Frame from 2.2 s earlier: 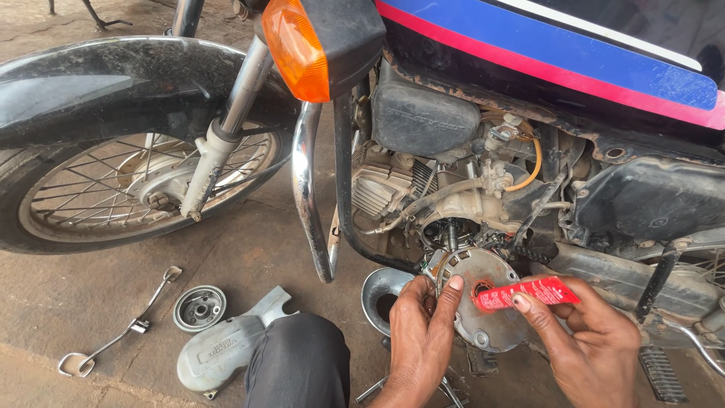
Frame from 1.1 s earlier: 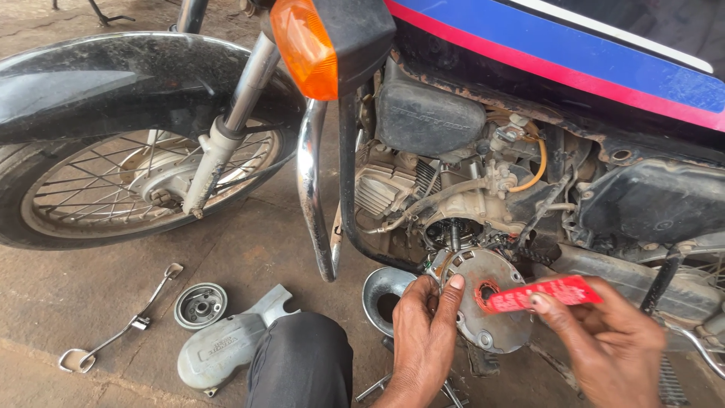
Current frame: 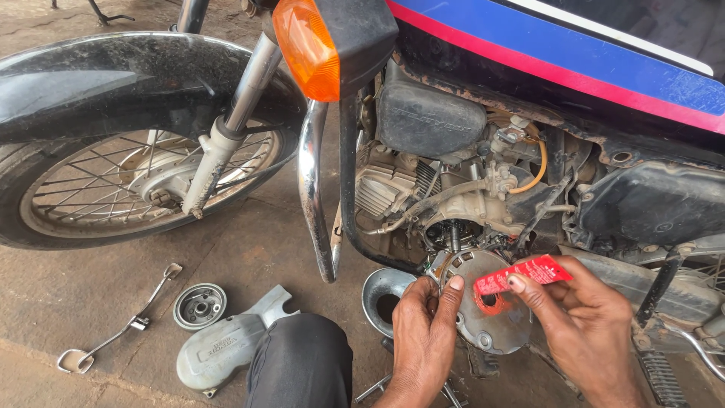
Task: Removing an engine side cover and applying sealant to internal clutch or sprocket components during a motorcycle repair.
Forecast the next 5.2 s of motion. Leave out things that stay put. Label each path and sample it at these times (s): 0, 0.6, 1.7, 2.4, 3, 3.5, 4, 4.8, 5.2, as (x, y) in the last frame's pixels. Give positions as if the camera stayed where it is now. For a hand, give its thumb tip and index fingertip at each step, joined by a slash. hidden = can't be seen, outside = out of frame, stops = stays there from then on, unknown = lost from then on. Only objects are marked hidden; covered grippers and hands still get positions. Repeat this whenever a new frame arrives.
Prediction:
red sealant tube: (521, 275) (534, 270) (522, 270) (536, 272) (539, 274) (518, 273) (519, 277) (550, 289) (548, 281)
right hand: (524, 283)/(526, 265) (533, 277)/(533, 260) (527, 277)/(526, 262) (537, 280)/(537, 261) (540, 283)/(540, 262) (522, 281)/(520, 265) (522, 285)/(520, 270) (547, 300)/(547, 282) (548, 289)/(551, 273)

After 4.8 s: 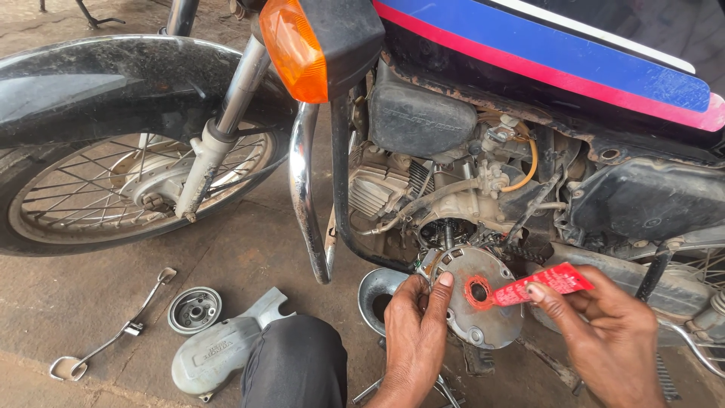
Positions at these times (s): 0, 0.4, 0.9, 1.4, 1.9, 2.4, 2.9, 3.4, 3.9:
red sealant tube: (540, 284) (539, 277) (539, 275) (519, 266) (538, 273) (514, 269) (518, 267) (521, 266) (538, 261)
right hand: (538, 296)/(538, 278) (538, 285)/(541, 269) (537, 281)/(539, 264) (521, 273)/(521, 257) (536, 281)/(538, 265) (514, 276)/(514, 261) (519, 273)/(520, 257) (520, 274)/(521, 257) (533, 267)/(535, 252)

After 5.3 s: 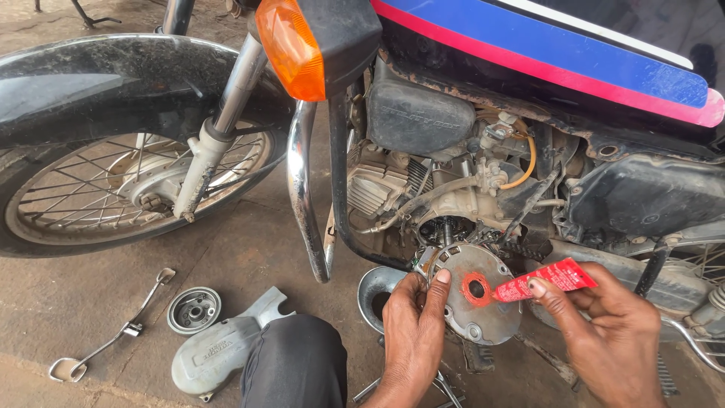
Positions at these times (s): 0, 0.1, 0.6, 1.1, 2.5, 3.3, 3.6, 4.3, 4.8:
red sealant tube: (544, 280) (537, 282) (528, 263) (531, 267) (518, 262) (618, 295) (633, 357) outside outside
round metal stator plate: (476, 292) (476, 293) (476, 292) (478, 294) (477, 292) (472, 290) (463, 297) (477, 320) (478, 318)
left hand: (444, 272)/(437, 305) (443, 273)/(436, 305) (445, 273)/(435, 307) (445, 274)/(436, 307) (445, 272)/(434, 307) (432, 270)/(437, 282) (423, 282)/(411, 292) (449, 314)/(454, 321) (455, 315)/(460, 329)
right hand: (538, 290)/(541, 273) (538, 290)/(541, 272) (531, 270)/(533, 250) (529, 275)/(531, 257) (516, 269)/(516, 254) (643, 294)/(630, 291) (642, 360)/(609, 334) outside/(629, 393) outside/(591, 392)

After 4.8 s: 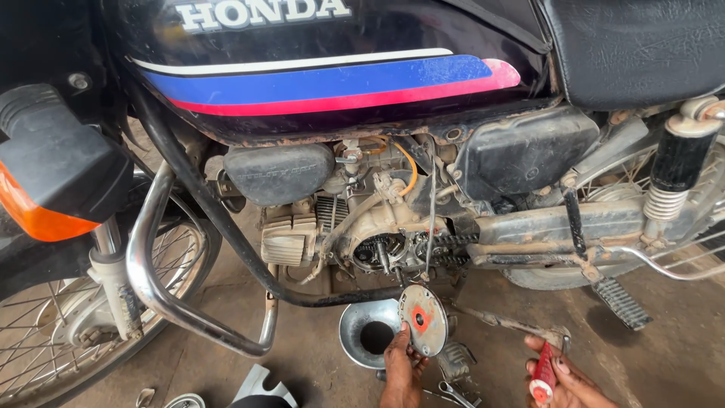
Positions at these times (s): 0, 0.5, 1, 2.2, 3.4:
red sealant tube: (544, 374) (538, 379) (526, 378) (516, 380) (480, 391)
round metal stator plate: (421, 320) (414, 315) (406, 308) (412, 305) (412, 305)
small white tube cap: hidden hidden hidden (445, 401) (419, 383)
left hand: (403, 325)/(412, 336) (401, 318)/(408, 329) (387, 330)/(389, 334) outside/(451, 389) (406, 372)/(410, 370)
right hand: (560, 364)/(532, 345) (552, 370)/(521, 353) (542, 366)/(514, 345) (537, 382)/(536, 354) (489, 396)/(494, 395)

